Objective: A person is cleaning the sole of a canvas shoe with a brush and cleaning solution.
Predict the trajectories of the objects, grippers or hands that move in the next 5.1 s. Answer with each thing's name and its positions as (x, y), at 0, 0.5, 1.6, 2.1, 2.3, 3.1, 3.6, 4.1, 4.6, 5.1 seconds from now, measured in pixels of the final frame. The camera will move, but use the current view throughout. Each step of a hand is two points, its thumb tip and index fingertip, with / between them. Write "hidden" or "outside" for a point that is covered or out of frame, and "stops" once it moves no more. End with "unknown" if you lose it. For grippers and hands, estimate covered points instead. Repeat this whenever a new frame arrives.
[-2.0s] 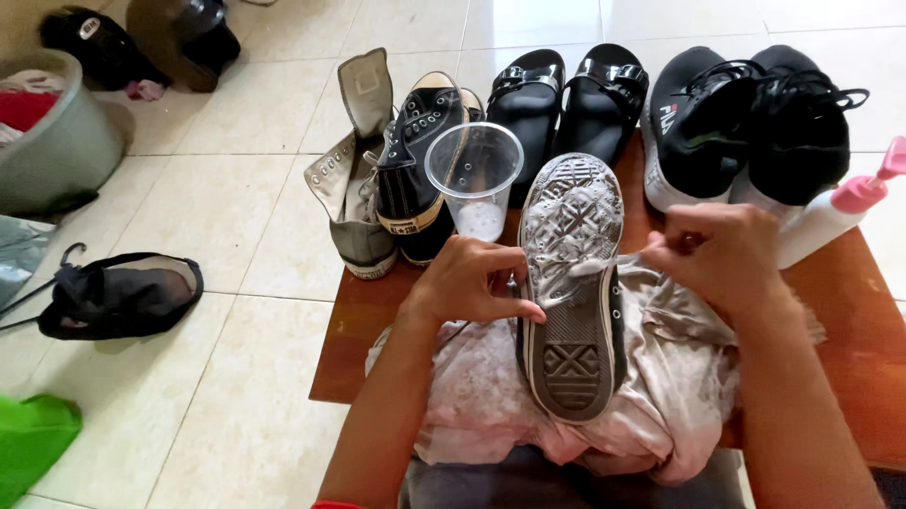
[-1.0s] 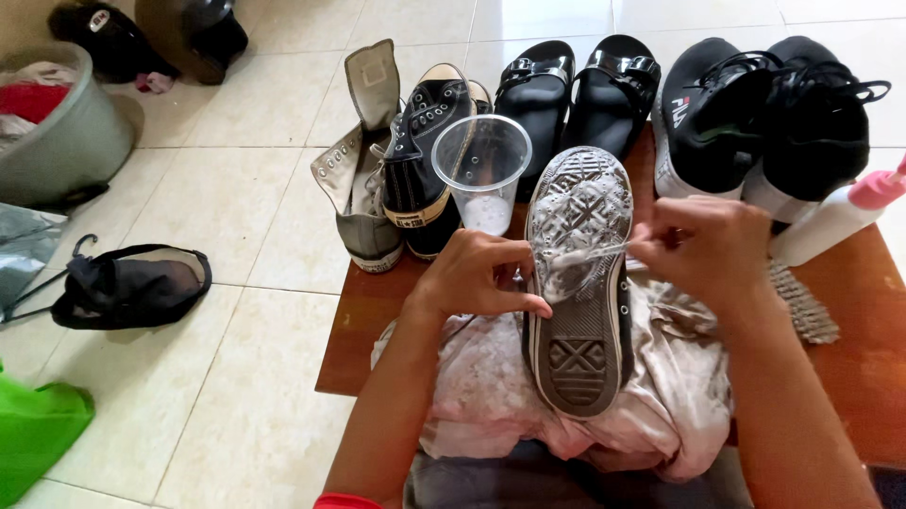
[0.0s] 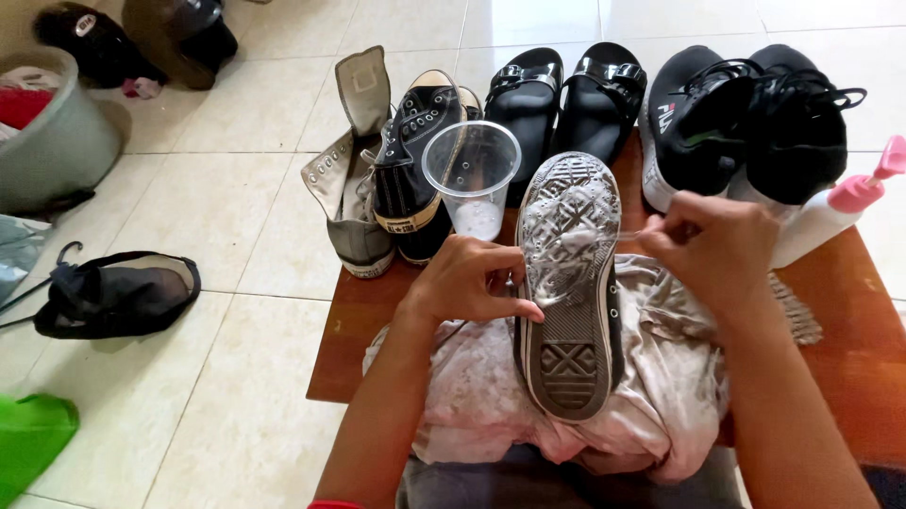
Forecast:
clear toothbrush: (620, 238) (587, 254) (612, 210) (575, 227) (650, 185) (618, 188) (601, 192) (573, 198) (612, 178) (581, 200)
right hand: (652, 222)/(675, 238) (625, 232)/(644, 245) (630, 209)/(648, 224) (597, 233)/(594, 222) (665, 191)/(670, 193) (626, 211)/(623, 207) (604, 220)/(597, 205) (593, 220)/(585, 205) (617, 197)/(608, 182) (585, 221)/(579, 207)

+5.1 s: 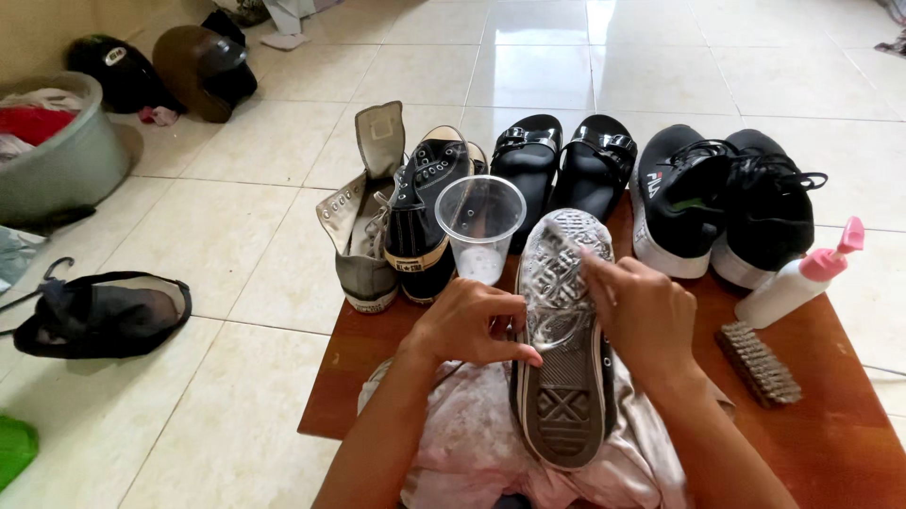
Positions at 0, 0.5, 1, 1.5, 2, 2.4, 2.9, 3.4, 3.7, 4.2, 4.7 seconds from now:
clear toothbrush: (580, 254) (590, 281) (614, 306) (589, 374) (633, 339) (621, 342) (581, 364) (618, 338) (617, 334) (575, 356) (600, 333)
left hand: (540, 361)/(513, 333) (540, 361)/(509, 330) (540, 360)/(507, 326) (542, 358)/(506, 324) (541, 359)/(507, 325) (541, 358)/(506, 326) (542, 357)/(509, 327) (547, 363)/(512, 330) (547, 360)/(513, 329) (544, 349)/(512, 331) (505, 325)/(517, 328)
right hand: (584, 274)/(578, 261) (606, 302)/(601, 281) (621, 340)/(618, 312) (611, 402)/(607, 372) (640, 372)/(637, 346) (630, 374)/(627, 349) (604, 388)/(600, 361) (634, 367)/(629, 341) (634, 367)/(621, 339) (613, 381)/(595, 349) (627, 373)/(607, 339)

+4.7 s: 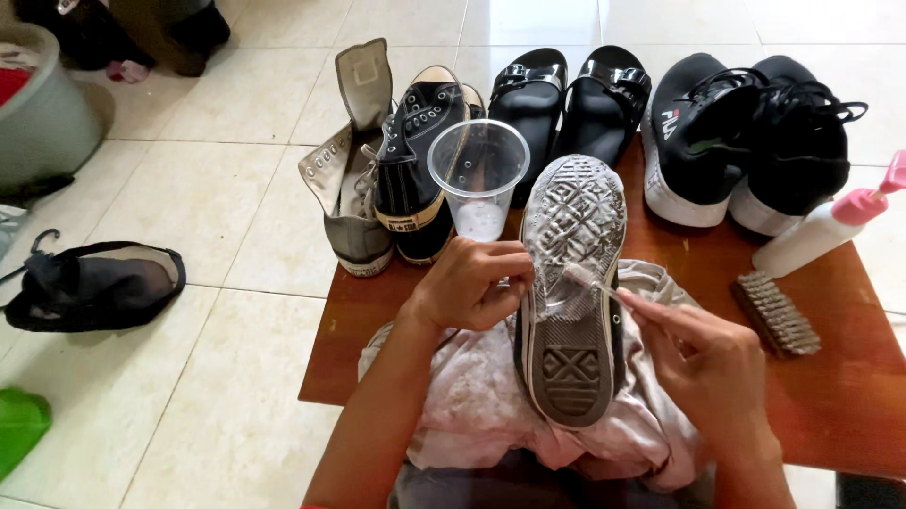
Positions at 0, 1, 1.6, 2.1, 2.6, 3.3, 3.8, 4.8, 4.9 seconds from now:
clear toothbrush: (612, 291) (584, 282) (584, 282) (593, 296) (590, 311) (505, 154) (476, 199) (574, 165) (577, 175)
left hand: (509, 287)/(522, 290) (507, 281)/(520, 285) (505, 280)/(520, 282) (506, 280)/(521, 282) (511, 278)/(522, 283) (529, 293)/(529, 290) (523, 294)/(524, 288) (515, 280)/(511, 280) (513, 280)/(507, 280)
right hand: (640, 332)/(619, 298) (621, 304)/(590, 289) (614, 306)/(586, 294) (626, 316)/(601, 295) (630, 316)/(601, 293) (531, 142)/(523, 150) (499, 157)/(509, 164) (602, 180)/(592, 167) (615, 194)/(601, 172)

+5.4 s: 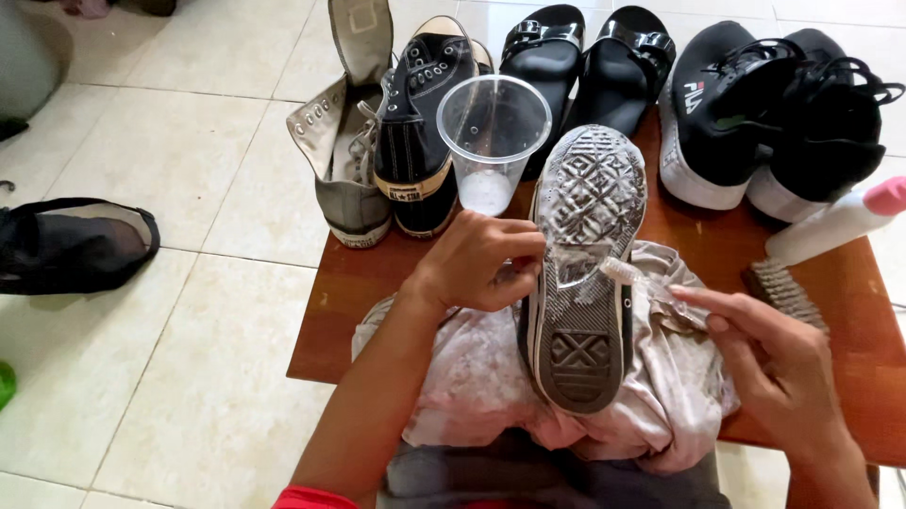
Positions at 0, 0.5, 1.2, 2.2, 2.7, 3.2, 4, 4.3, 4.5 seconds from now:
clear toothbrush: (660, 287) (635, 336) (638, 297) (647, 280) (640, 293) (614, 326) (633, 317) (625, 326) (653, 301)
left hand: (523, 270)/(517, 271) (529, 264)/(516, 271) (526, 267)/(512, 271) (531, 270)/(514, 275) (531, 271)/(516, 276) (539, 271)/(524, 275) (549, 270)/(555, 266) (555, 275)/(556, 268) (555, 275)/(555, 269)
right hand: (706, 324)/(680, 292) (676, 347)/(649, 327) (674, 316)/(654, 293) (675, 315)/(657, 290) (678, 316)/(656, 295) (662, 336)/(639, 312) (670, 352)/(644, 323) (662, 358)/(641, 327) (678, 342)/(661, 312)

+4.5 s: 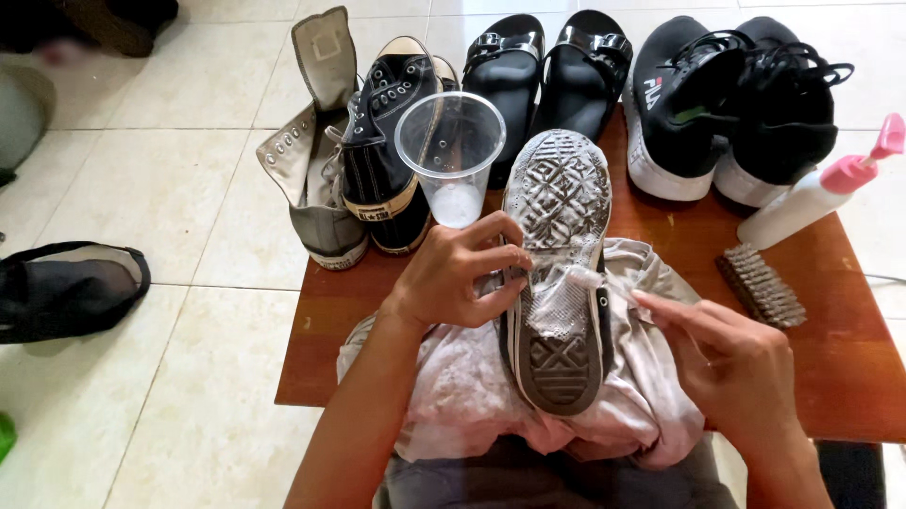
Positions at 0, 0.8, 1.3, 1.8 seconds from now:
clear toothbrush: (626, 293) (607, 294) (581, 312) (594, 303)
right hand: (653, 331)/(634, 302) (640, 323)/(620, 297) (621, 332)/(596, 304) (624, 338)/(601, 308)

